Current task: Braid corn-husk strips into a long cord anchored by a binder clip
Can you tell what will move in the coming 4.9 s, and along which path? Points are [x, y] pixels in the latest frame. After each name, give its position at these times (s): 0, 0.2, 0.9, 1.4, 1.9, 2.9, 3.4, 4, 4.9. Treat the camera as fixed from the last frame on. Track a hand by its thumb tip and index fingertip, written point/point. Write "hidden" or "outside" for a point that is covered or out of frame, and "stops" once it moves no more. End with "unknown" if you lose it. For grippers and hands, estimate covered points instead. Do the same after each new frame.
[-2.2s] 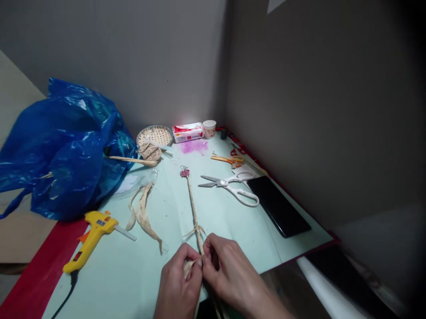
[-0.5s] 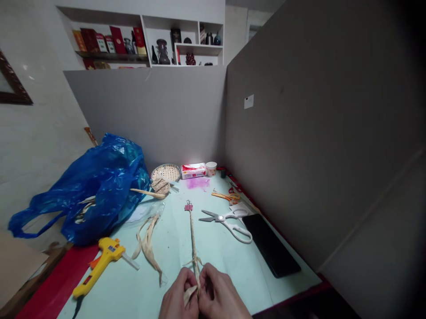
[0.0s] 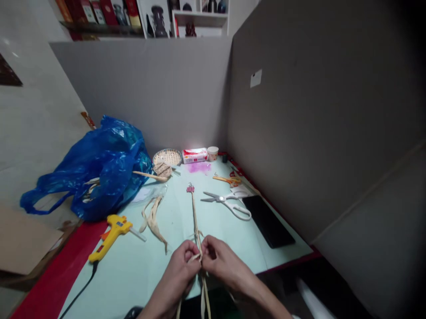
left hand: [206, 255]/[197, 255] [208, 255]/[199, 254] [197, 268]/[199, 271] [200, 256]/[199, 261] [205, 247]/[202, 255] [202, 248]/[200, 257] [203, 250]/[201, 257] [203, 252]/[202, 257] [198, 264]/[196, 262]
right hand: [202, 259]/[203, 256] [202, 258]/[203, 256] [206, 259]/[204, 255] [206, 257]/[205, 254] [204, 259]/[206, 250] [204, 255]/[204, 255] [206, 267]/[205, 269] [206, 257]/[204, 264] [198, 258]/[192, 264]

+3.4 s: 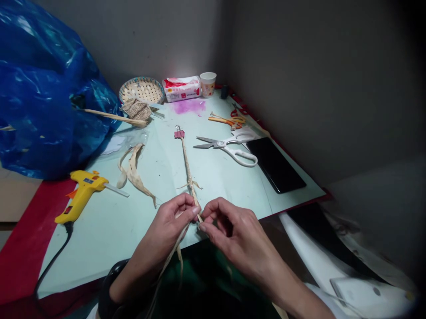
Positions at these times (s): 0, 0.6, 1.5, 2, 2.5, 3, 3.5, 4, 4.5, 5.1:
left hand: [200, 205]/[197, 212] [199, 208]/[198, 212] [194, 219]/[190, 218] [196, 233]/[197, 242] [190, 216]/[191, 211] [205, 212]/[203, 213] [205, 207]/[201, 213] [202, 208]/[197, 225] [205, 213]/[199, 224] [203, 215]/[197, 224]
right hand: [204, 224]/[203, 226] [204, 213]/[201, 220] [193, 215]/[186, 220] [193, 219]/[188, 226] [198, 214]/[194, 224] [205, 215]/[197, 216] [206, 215]/[207, 224] [216, 234]/[203, 232] [213, 248]/[206, 255] [245, 208]/[234, 199]

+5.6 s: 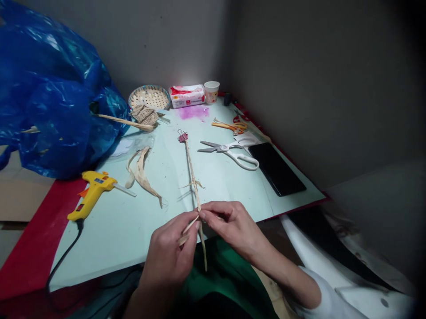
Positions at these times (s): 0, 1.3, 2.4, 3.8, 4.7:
left hand: [200, 222]/[204, 217] [214, 211]/[209, 221] [214, 211]/[213, 221] [209, 215]/[207, 223] [206, 211]/[211, 219]
right hand: [202, 212]/[193, 219] [219, 218]/[214, 219] [250, 225]/[242, 214] [206, 278]/[204, 274] [226, 221]/[214, 216]

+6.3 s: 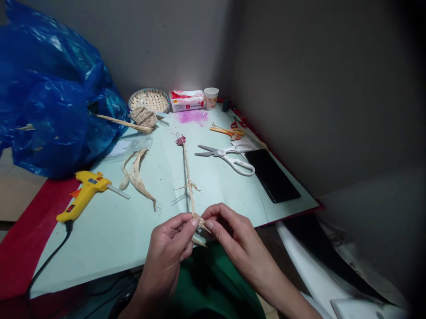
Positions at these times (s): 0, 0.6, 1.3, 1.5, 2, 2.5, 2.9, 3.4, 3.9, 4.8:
left hand: [201, 217]/[203, 220] [203, 216]/[203, 224] [201, 217]/[202, 223] [202, 217]/[205, 222] [205, 218]/[204, 221] [203, 218]/[205, 222] [203, 220]/[204, 221] [208, 221]/[207, 224] [208, 218]/[206, 229] [209, 217]/[210, 219]
right hand: [206, 219]/[203, 226] [209, 223]/[212, 235] [214, 217]/[217, 227] [219, 215]/[214, 221] [213, 222]/[212, 229] [207, 223]/[210, 230] [209, 220]/[211, 230] [214, 228]/[212, 237] [217, 228]/[211, 235] [214, 253]/[204, 228]

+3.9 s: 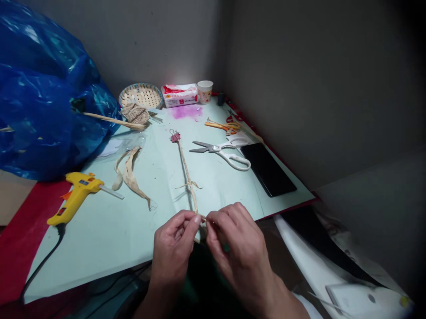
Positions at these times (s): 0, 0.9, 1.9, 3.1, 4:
braided corn-husk cord: [193, 195] [194, 195] [181, 200] [178, 200] [179, 203]
left hand: [203, 216]/[202, 226] [204, 214]/[206, 216] [184, 218]/[184, 219] [176, 226]/[180, 227] [166, 251]/[177, 250]
right hand: [212, 225]/[207, 233] [209, 251]/[199, 226] [191, 222]/[183, 232] [180, 223]/[182, 232] [180, 223]/[183, 231]

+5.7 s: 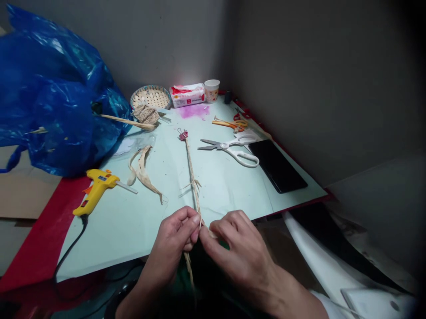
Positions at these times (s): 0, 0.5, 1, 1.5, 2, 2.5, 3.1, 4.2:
left hand: [202, 214]/[199, 229] [203, 216]/[200, 225] [195, 218]/[200, 224] [191, 222]/[190, 221] [195, 249]/[207, 247] [204, 215]/[205, 225] [211, 218]/[206, 228] [207, 224]/[206, 235]
right hand: [211, 236]/[201, 234] [220, 239]/[212, 239] [196, 218]/[187, 224] [200, 219]/[190, 227] [197, 218]/[187, 223] [207, 220]/[200, 236] [221, 226]/[219, 238] [217, 244]/[214, 218]

